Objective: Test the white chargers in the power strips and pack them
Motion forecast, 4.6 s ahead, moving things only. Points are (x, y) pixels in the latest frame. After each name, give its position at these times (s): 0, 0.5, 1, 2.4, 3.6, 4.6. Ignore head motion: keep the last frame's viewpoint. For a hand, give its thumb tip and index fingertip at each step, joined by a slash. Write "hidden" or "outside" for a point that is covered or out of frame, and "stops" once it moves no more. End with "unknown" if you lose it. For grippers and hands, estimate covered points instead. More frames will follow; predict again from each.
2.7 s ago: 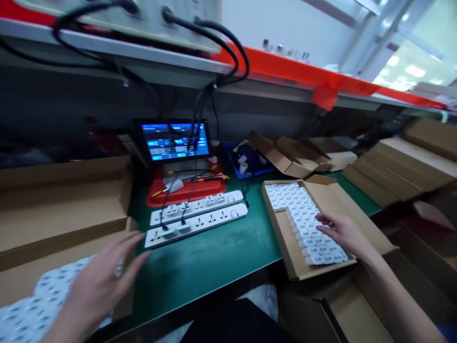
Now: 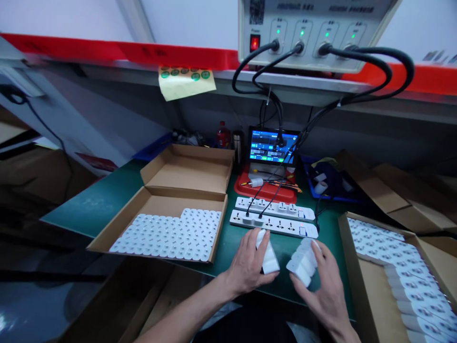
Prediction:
stack of white chargers: (268, 253) (272, 249) (276, 244) (265, 251) stops
stack of white chargers: (303, 261) (311, 261) (321, 262) (291, 259) stops
black test cable: (253, 198) (253, 198) (253, 198) (253, 198) (253, 198) (275, 201)
black test cable: (268, 204) (268, 204) (268, 204) (268, 204) (268, 204) (306, 210)

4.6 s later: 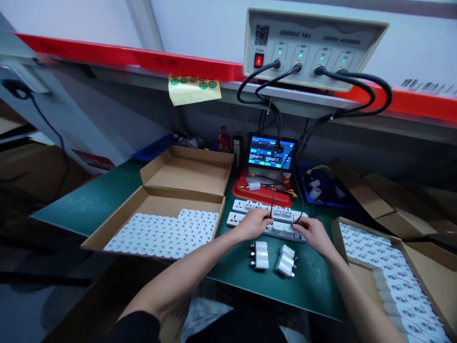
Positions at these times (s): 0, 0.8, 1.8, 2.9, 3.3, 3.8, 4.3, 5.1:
black test cable: (272, 203) (286, 208) (278, 207) stops
white charger: hidden hidden (245, 224) (231, 211) (219, 200) (211, 206) (211, 206) hidden
white charger: (254, 225) (254, 225) (254, 225) (240, 214) (228, 211) (216, 207) (216, 207) hidden
white charger: hidden hidden hidden hidden hidden (288, 248) (257, 218) (252, 224)
left hand: (272, 220)/(272, 225) (282, 225)/(280, 228) (243, 224)/(247, 217) (242, 216)/(237, 201) (224, 197)/(217, 208) (247, 235)/(245, 220) (258, 277)/(258, 273) (249, 224)/(247, 222)
right hand: (293, 225)/(294, 228) (292, 225)/(293, 229) (275, 225)/(276, 226) (264, 228)/(264, 219) (285, 257)/(281, 246) (289, 245)/(288, 243) (263, 223)/(256, 219) (294, 225)/(297, 231)

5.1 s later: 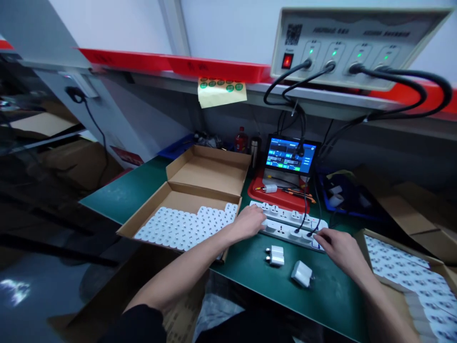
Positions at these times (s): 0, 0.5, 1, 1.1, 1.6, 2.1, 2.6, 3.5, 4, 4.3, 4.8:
black test cable: (304, 215) (303, 209) (265, 200) (265, 200) (264, 201) (269, 204) stops
black test cable: (317, 225) (320, 223) (292, 215) (286, 212) (282, 210) stops
white charger: (295, 236) (295, 236) (295, 236) (295, 236) (295, 236) (295, 236) (299, 233) (220, 201) hidden hidden hidden
white charger: (307, 240) (307, 240) (307, 240) (307, 240) (307, 240) (307, 240) (316, 231) (223, 203) hidden hidden hidden
white charger: hidden hidden hidden hidden hidden hidden hidden hidden (313, 242) (309, 237) (305, 235)
white charger: hidden hidden hidden hidden hidden hidden hidden hidden hidden (278, 249) (296, 234)
left hand: (265, 228)/(263, 225) (297, 227)/(296, 230) (260, 216)/(261, 219) (261, 216)/(262, 219) (261, 216)/(262, 219) (262, 217)/(260, 217) (291, 238)/(297, 235) (225, 194)/(221, 199) (249, 219)/(247, 216) (281, 269)/(287, 262) (295, 238)/(296, 235)
right hand: (315, 234)/(317, 240) (309, 234)/(309, 236) (284, 225)/(282, 227) (277, 222)/(276, 224) (275, 221)/(273, 223) (301, 233)/(298, 225) (318, 235)/(314, 227) (298, 268)/(290, 263) (314, 245)/(310, 237) (313, 240)/(305, 232) (311, 241)/(303, 232)

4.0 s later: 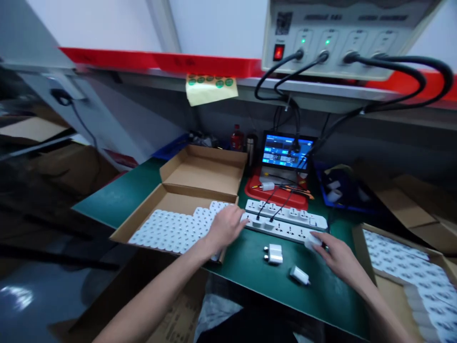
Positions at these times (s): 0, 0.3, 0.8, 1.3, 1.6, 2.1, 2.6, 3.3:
black test cable: (264, 206) (264, 206) (264, 206) (264, 206) (264, 206) (269, 199) (266, 199) (302, 210)
black test cable: (279, 210) (279, 210) (279, 210) (279, 210) (279, 210) (282, 208) (315, 215) (317, 219)
white charger: (313, 240) (308, 235) (304, 233) (305, 233) (307, 234) (306, 236) stops
white charger: hidden (277, 248) (295, 232) stops
left hand: (247, 219)/(244, 215) (280, 268)/(286, 261) (294, 237)/(295, 234) (289, 231)/(293, 228) (291, 236)/(296, 230) (271, 221)/(267, 222) (263, 215)/(265, 218) (297, 228)/(295, 231)
right hand: (314, 243)/(309, 234) (312, 238)/(304, 229) (310, 239)/(302, 230) (310, 239)/(303, 231) (311, 238)/(303, 230) (279, 225)/(277, 222) (304, 224)/(302, 226) (310, 232)/(308, 235)

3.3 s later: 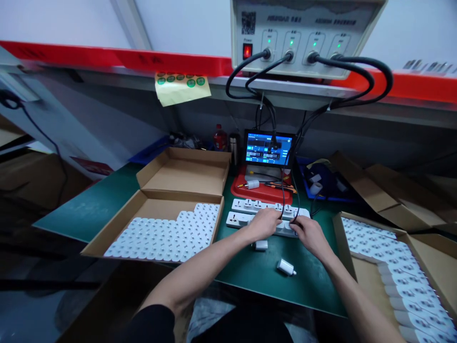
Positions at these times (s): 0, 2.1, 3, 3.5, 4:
stack of white chargers: (261, 245) (261, 245) (251, 234) hidden hidden
stack of white chargers: (286, 267) (279, 258) (251, 218) hidden hidden
white charger: (243, 223) (180, 207) hidden hidden hidden
left hand: (280, 221)/(278, 224) (182, 206)/(177, 214) (248, 239)/(251, 232) (240, 222)/(243, 220) (284, 225)/(280, 224)
right hand: (292, 224)/(291, 227) (277, 257)/(276, 257) (258, 221)/(255, 219) (288, 223)/(289, 225) (292, 220)/(293, 222)

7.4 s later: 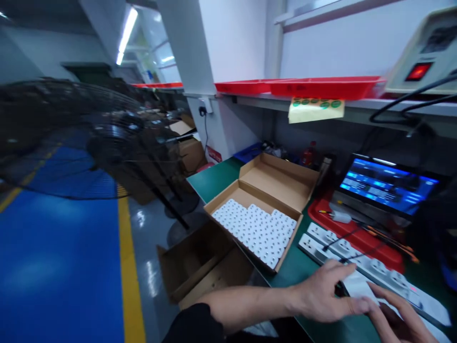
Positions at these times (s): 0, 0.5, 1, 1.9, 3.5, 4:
white charger: (364, 294) (248, 198) hidden hidden hidden hidden
white charger: (353, 286) (245, 196) hidden hidden hidden hidden
stack of white chargers: hidden hidden outside outside hidden (333, 224)
left hand: (375, 315)/(360, 268) (249, 197)/(250, 196) unknown

